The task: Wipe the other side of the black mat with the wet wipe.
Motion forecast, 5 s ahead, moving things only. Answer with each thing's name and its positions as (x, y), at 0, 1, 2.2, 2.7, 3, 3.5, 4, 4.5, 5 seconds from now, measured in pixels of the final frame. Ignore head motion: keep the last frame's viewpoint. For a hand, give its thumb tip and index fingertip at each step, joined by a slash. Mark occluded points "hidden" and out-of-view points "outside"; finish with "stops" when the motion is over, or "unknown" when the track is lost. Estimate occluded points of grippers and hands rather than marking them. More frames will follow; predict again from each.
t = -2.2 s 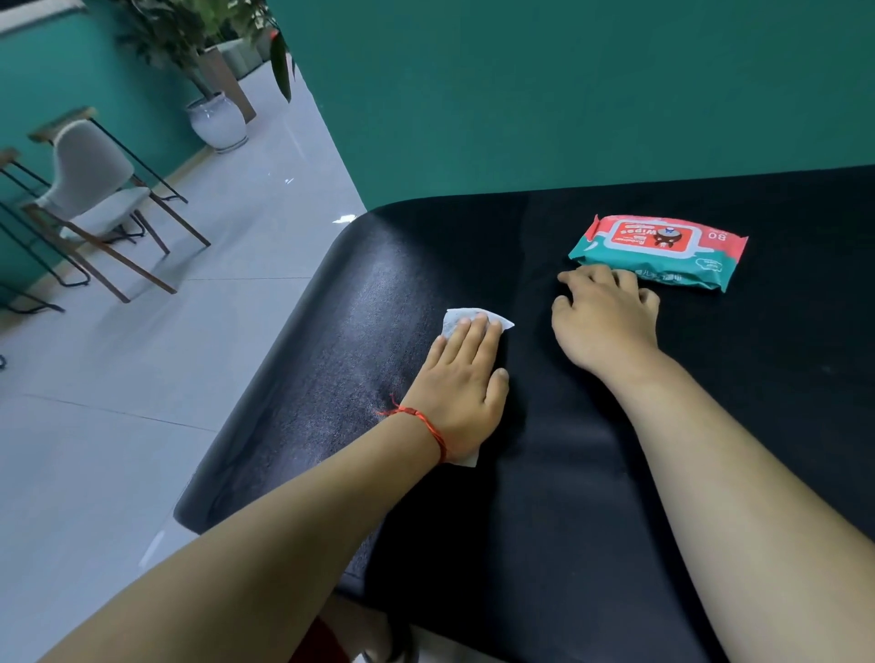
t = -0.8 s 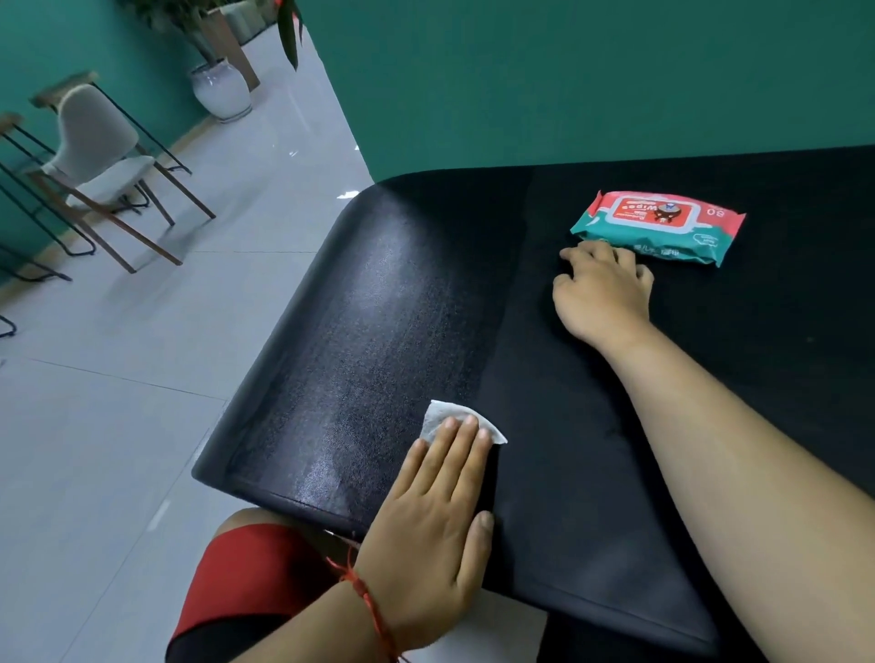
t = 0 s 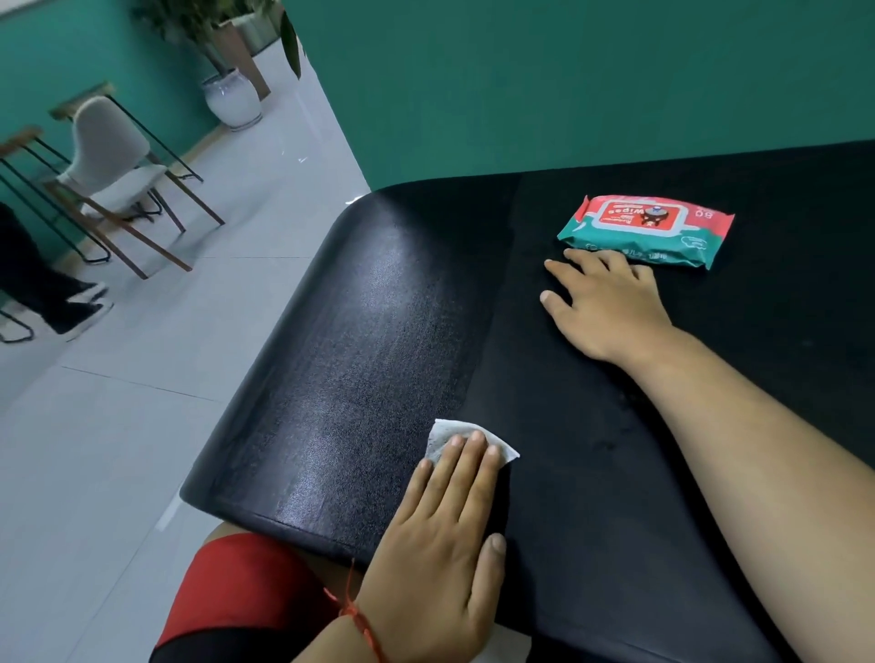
white wet wipe: (462, 435) (491, 357) (521, 238) (525, 204) (525, 195) (525, 176) (531, 170) (552, 174) (553, 190)
left hand: (498, 538)/(493, 451) (530, 426)/(523, 359) (557, 274)/(538, 241) (555, 233)/(541, 205) (550, 222)/(541, 193) (551, 201)/(543, 178) (559, 192)/(546, 172) (582, 198)/(567, 173) (581, 221)/(568, 192)
right hand: (545, 286)/(552, 256) (584, 247)/(570, 245) (622, 251)/(642, 203) (618, 249)/(641, 199) (615, 248)/(640, 199) (613, 248)/(638, 199) (645, 234)/(668, 185) (653, 233)/(687, 185) (649, 234)/(684, 188)

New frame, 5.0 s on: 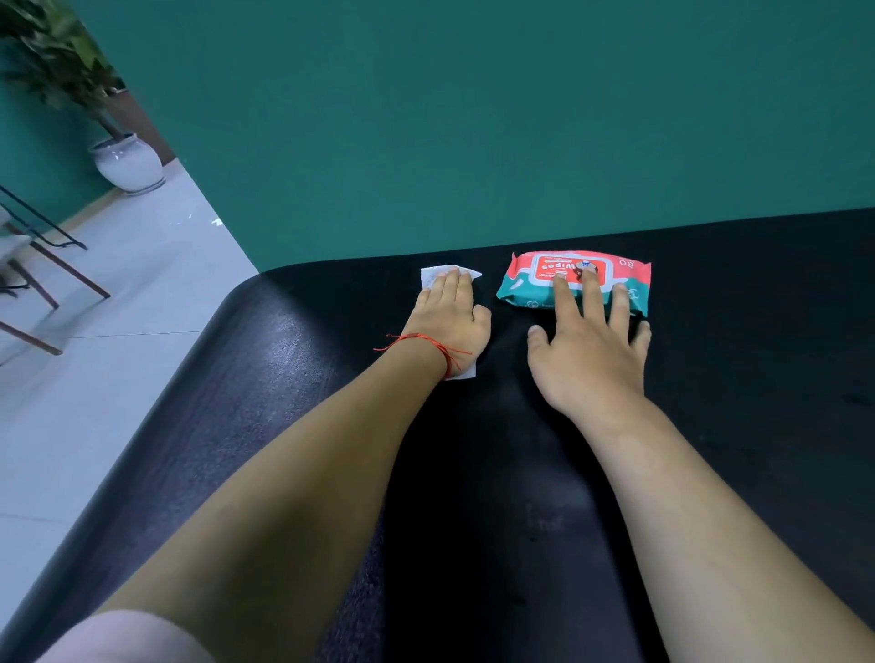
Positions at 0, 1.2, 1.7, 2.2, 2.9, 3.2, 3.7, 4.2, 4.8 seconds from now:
white wet wipe: (444, 273) (429, 386) (413, 476) (394, 593) (183, 589) (159, 574) (209, 600) (203, 567) (239, 478)
pink and teal wet wipes pack: (576, 280) (576, 280) (576, 280) (576, 280) (576, 280) (576, 280) (498, 296) stops
left hand: (475, 305)/(461, 274) (465, 454)/(454, 385) (459, 583)/(446, 480) outside/(439, 615) outside/(216, 613) outside/(193, 599) outside/(246, 631) outside/(241, 575) (273, 564)/(275, 475)
right hand: (540, 322)/(566, 274) (536, 322)/(565, 277) (534, 326)/(564, 279) (530, 327)/(556, 274) (295, 398)/(329, 349) (312, 366)/(333, 323) (417, 344)/(438, 298) (366, 396)/(385, 357) (365, 394)/(384, 356)

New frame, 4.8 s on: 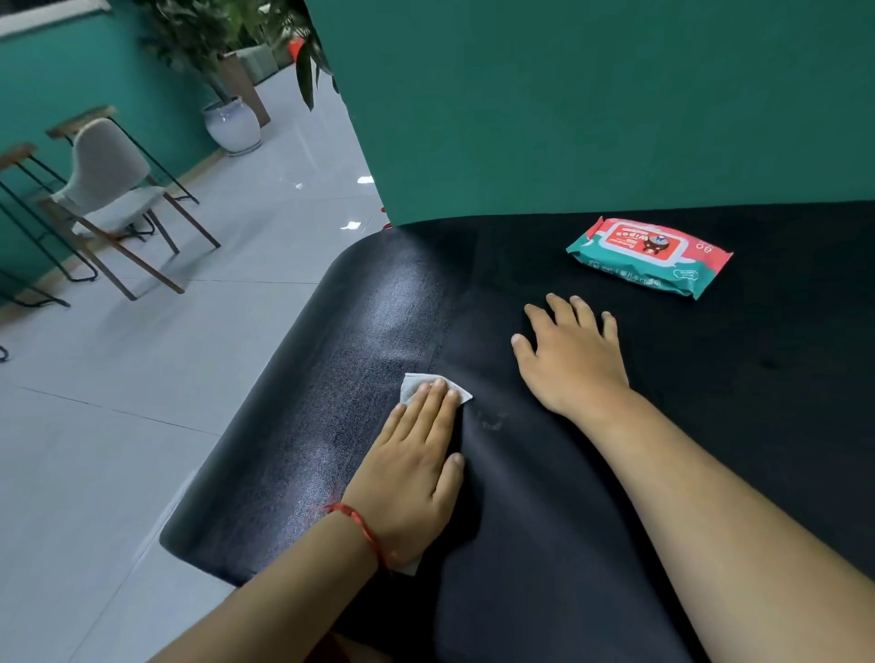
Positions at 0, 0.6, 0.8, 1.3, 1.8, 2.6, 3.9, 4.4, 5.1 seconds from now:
white wet wipe: (428, 384) (448, 331) (455, 313) (469, 271) (479, 240) (484, 215) (503, 238) (501, 262) (494, 299)
left hand: (458, 453)/(452, 387) (476, 383)/(471, 333) (483, 360)/(477, 314) (496, 307)/(485, 270) (503, 266)/(493, 242) (506, 234)/(496, 217) (533, 265)/(514, 248) (530, 298)/(516, 268) (526, 347)/(511, 301)
right hand: (522, 331)/(533, 302) (523, 333)/(531, 302) (521, 332)/(531, 301) (520, 328)/(529, 299) (522, 321)/(527, 302) (524, 319)/(528, 304) (557, 295)/(550, 282) stops

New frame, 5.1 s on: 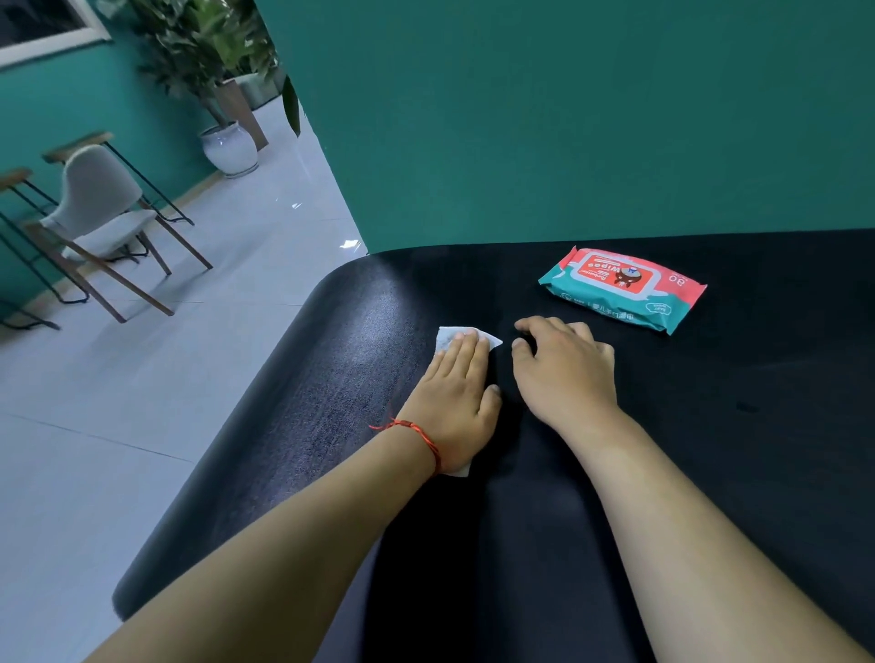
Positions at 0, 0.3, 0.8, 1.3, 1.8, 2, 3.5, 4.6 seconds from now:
white wet wipe: (461, 335) (452, 362) (430, 420) (403, 495) (370, 581) (369, 586) (308, 525) (352, 441)
pink and teal wet wipes pack: (623, 288) (623, 288) (623, 288) (623, 288) (623, 288) (623, 288) (605, 303) (621, 318)
left hand: (492, 387)/(481, 336) (483, 419)/(472, 362) (464, 497)/(456, 425) (438, 601)/(434, 508) outside/(407, 607) outside/(406, 609) (332, 634)/(340, 538) (379, 516)/(383, 444)
right hand: (525, 335)/(520, 320) (522, 337)/(518, 323) (520, 340)/(517, 326) (519, 340)/(517, 328) (518, 341)/(518, 327) (503, 368)/(511, 337) (515, 345)/(556, 312) (445, 377)/(456, 344)

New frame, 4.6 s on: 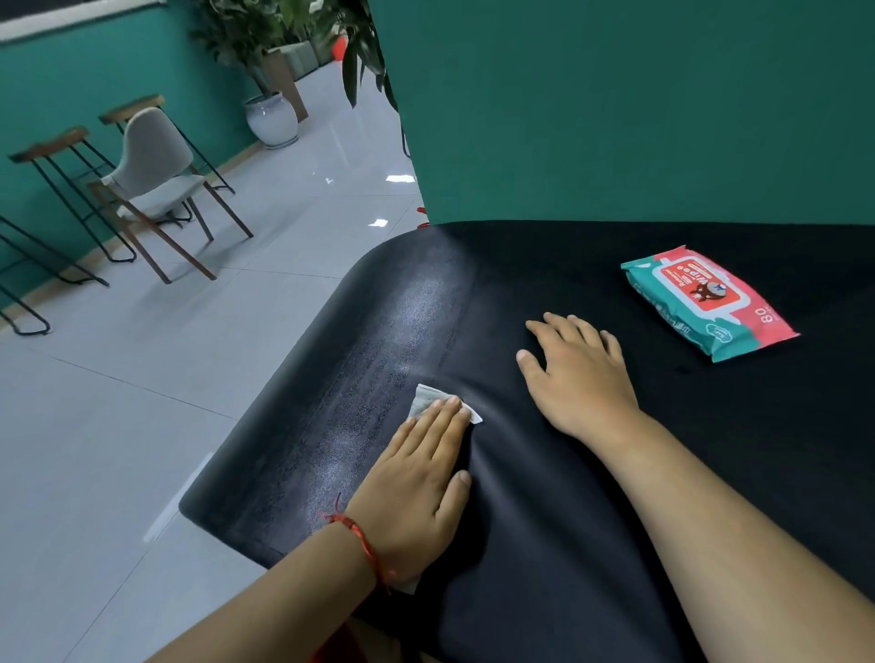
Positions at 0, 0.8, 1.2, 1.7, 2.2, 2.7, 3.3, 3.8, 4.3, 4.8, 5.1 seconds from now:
white wet wipe: (437, 399) (466, 335) (475, 305) (489, 277) (499, 249) (505, 231) (511, 220) (526, 222) (539, 226) (536, 247) (532, 260)
left hand: (464, 470)/(465, 405) (496, 387)/(490, 339) (504, 351)/(497, 310) (515, 315)/(505, 282) (523, 278)/(515, 248) (529, 256)/(521, 232) (534, 236)/(523, 218) (561, 240)/(540, 220) (571, 251)/(553, 224) (562, 278)/(550, 247) (559, 295)/(545, 263)
right hand: (525, 347)/(533, 318) (537, 338)/(538, 313) (538, 343)/(539, 315) (541, 343)/(538, 317) (558, 328)/(549, 302) (553, 329)/(549, 303) (554, 324)/(549, 297) (561, 318)/(553, 298) (587, 304)/(569, 294) (595, 292)/(579, 289) (598, 292)/(583, 286)

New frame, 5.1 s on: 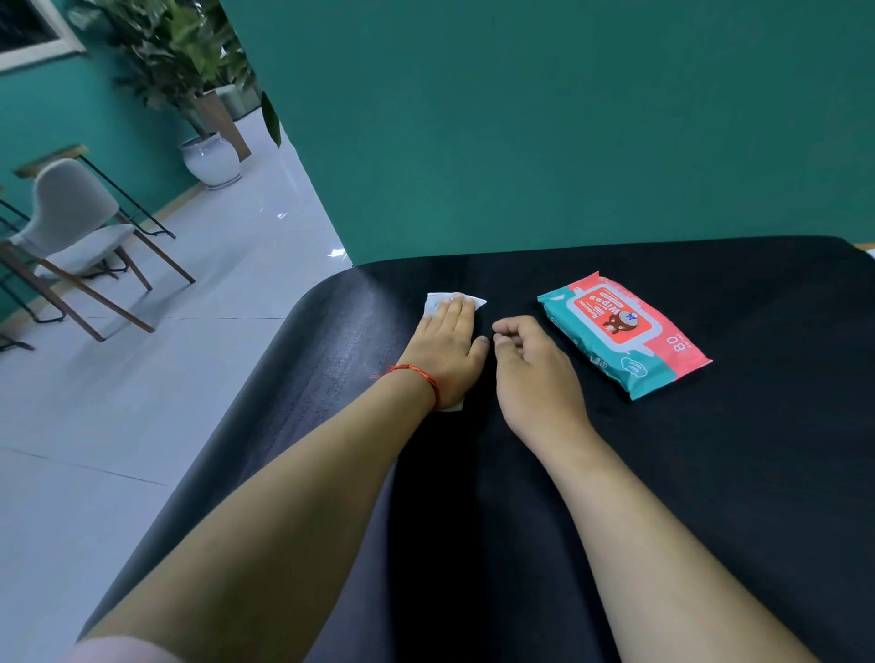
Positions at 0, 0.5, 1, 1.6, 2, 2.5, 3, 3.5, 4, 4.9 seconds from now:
white wet wipe: (448, 299) (439, 335) (425, 385) (405, 456) (365, 553) (333, 640) (329, 639) (332, 628) (353, 624) (387, 498)
pink and teal wet wipes pack: (622, 334) (622, 334) (622, 334) (622, 334) (622, 334) (622, 334) (622, 334) (622, 334) (622, 334) (575, 331)
black mat: (499, 458) (499, 458) (499, 458) (499, 458) (499, 458) (499, 458) (502, 510) (488, 529) (448, 527) (477, 487)
left hand: (478, 335)/(464, 300) (473, 381)/(460, 334) (463, 445)/(450, 383) (443, 540)/(432, 458) outside/(401, 565) outside/(373, 662) outside outside/(371, 648) outside/(395, 635) (436, 591)/(423, 499)
right hand: (508, 335)/(494, 328) (510, 335)/(496, 325) (509, 337)/(495, 327) (506, 337)/(493, 328) (499, 341)/(486, 334) (497, 344)/(483, 336) (499, 460)/(498, 403) (477, 514)/(499, 431) (459, 494)/(467, 433) (501, 405)/(529, 350)

